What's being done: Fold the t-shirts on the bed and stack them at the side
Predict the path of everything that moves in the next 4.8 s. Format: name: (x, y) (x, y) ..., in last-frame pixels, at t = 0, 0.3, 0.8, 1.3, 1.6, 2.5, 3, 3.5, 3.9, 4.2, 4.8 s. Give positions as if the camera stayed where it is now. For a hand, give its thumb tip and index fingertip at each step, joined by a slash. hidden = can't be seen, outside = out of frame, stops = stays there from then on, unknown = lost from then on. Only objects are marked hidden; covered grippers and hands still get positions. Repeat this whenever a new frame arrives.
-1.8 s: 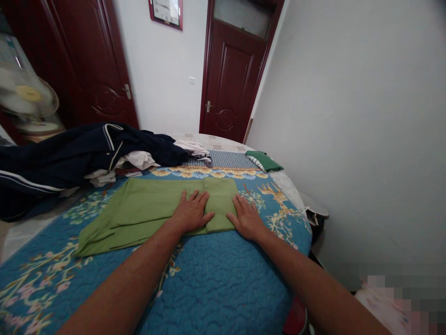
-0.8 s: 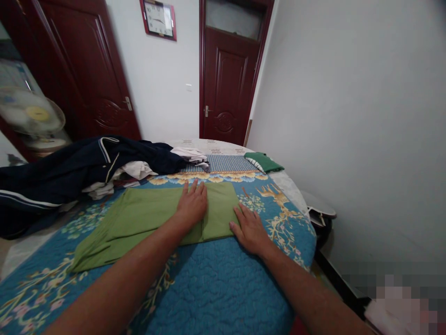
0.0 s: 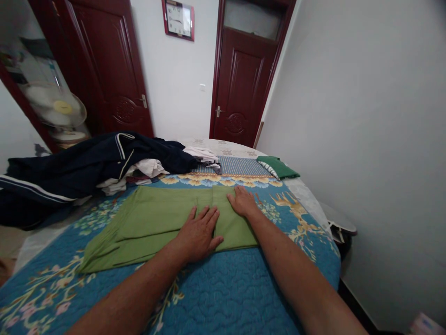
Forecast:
light green t-shirt: (171, 221) (171, 220) (177, 218) (187, 223) (188, 222) (220, 216) (209, 217) (190, 220) (191, 214) stops
left hand: (223, 239)/(222, 214) (223, 246)/(220, 215) (216, 247)/(216, 216) (177, 205)/(177, 203) (178, 204)/(178, 202) (173, 200)/(174, 199) (168, 199)/(170, 198) (168, 200)/(170, 200) (207, 223)/(204, 210) (203, 223)/(206, 212) (217, 211)/(214, 200)
right hand: (228, 195)/(235, 188) (232, 197)/(237, 190) (249, 219)/(252, 207) (247, 204)/(250, 212) (247, 206)/(246, 212) (272, 200)/(273, 204) (251, 185)/(256, 190) (205, 205)/(207, 206) (223, 198)/(220, 190) (217, 207)/(219, 197) (222, 200)/(224, 193)

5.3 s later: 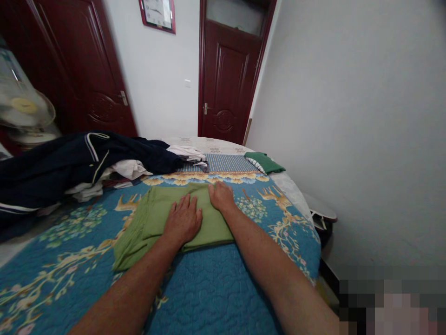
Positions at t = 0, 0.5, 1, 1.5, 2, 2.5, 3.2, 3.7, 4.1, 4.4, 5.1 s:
light green t-shirt: (173, 216) (175, 219) (176, 218) (181, 220) (178, 218) (174, 216) (179, 215) (177, 216) (181, 221) (183, 221) (210, 213)
left hand: (200, 209)/(196, 198) (199, 211)/(196, 198) (210, 202)/(204, 192) (203, 191)/(194, 183) (202, 233)/(197, 210) (206, 255)/(210, 227) (188, 253)/(193, 248) unknown
right hand: (210, 185)/(214, 184) (211, 218)/(218, 201) (211, 232)/(218, 210) unknown

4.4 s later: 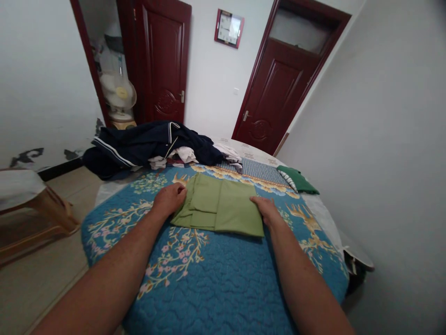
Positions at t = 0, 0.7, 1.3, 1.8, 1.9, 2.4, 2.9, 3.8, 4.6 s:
light green t-shirt: (218, 206) (242, 206) (215, 203) (216, 202) (215, 202) (219, 201) (219, 201) (219, 204) (221, 199)
left hand: (185, 190)/(185, 191) (193, 194)/(193, 198) (195, 194)/(195, 199) (205, 194)/(205, 187) (209, 192)/(210, 186) (209, 191)/(209, 180) (217, 200)/(215, 189) (217, 205)/(213, 191) (215, 215)/(210, 196)
right hand: (250, 199)/(249, 201) (265, 189)/(265, 189) (232, 184)/(230, 185) (227, 206)/(233, 195) (229, 205)/(235, 194) (232, 204)/(237, 192) (222, 204)/(224, 192) (225, 181)/(228, 182) (223, 222)/(230, 204)

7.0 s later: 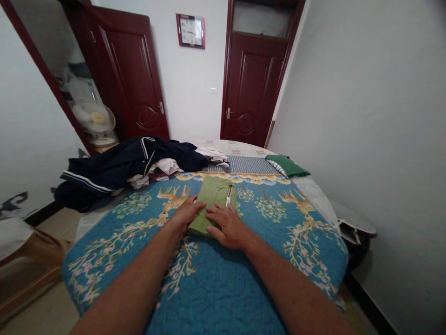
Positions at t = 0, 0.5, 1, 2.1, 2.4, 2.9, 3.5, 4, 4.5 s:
light green t-shirt: (215, 200) (224, 207) (230, 210) (227, 212) (229, 214) (231, 213) (229, 214) (228, 213) (228, 210)
left hand: (208, 205)/(207, 197) (214, 209)/(210, 192) (236, 235)/(240, 237) (229, 219)/(225, 201) (222, 215)/(218, 200) (208, 206)/(205, 194) (206, 202)/(204, 201) (206, 197)/(203, 188) (205, 194)/(201, 187)
right hand: (208, 229)/(203, 218) (238, 204)/(237, 200) (251, 196)/(249, 188) (238, 206)/(241, 194) (241, 201)/(246, 193) (252, 196)/(250, 193) (252, 196)/(251, 193) (251, 192)/(251, 185) (251, 200)/(247, 193)

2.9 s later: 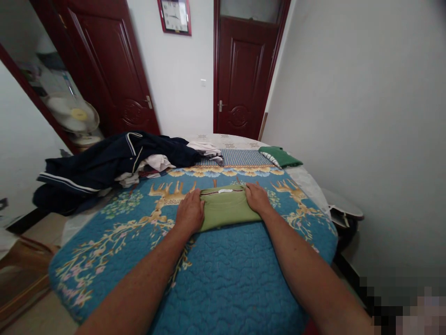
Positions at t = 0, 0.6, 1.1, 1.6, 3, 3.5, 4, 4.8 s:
light green t-shirt: (225, 207) (224, 207) (223, 207) (221, 204) (307, 177) (310, 182) stops
left hand: (202, 201)/(199, 189) (200, 197)/(198, 196) (199, 191)/(195, 183) (198, 189)/(194, 183) (197, 192)/(195, 187) (194, 190)/(192, 186) (169, 184)/(167, 180) unknown
right hand: (246, 188)/(244, 185) (246, 188)/(245, 186) (245, 184)/(245, 177) (245, 192)/(241, 186) (321, 181)/(325, 180) (338, 190)/(350, 187) (243, 192)/(243, 186) (241, 198)/(240, 193)

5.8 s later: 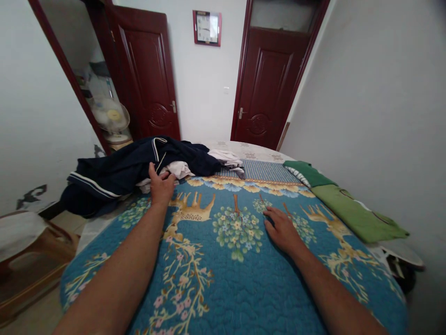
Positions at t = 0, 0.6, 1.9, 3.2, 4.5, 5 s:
navy jacket with white stripes: (132, 167) (132, 167) (132, 167) (147, 179) (146, 183) (150, 157)
pale pink t-shirt with yellow print: (225, 158) (225, 158) (216, 171) (242, 186) hidden (256, 211)
right hand: (267, 221)/(262, 214) (240, 197)/(236, 188) (227, 192)/(225, 194) (315, 198)/(318, 196) unknown

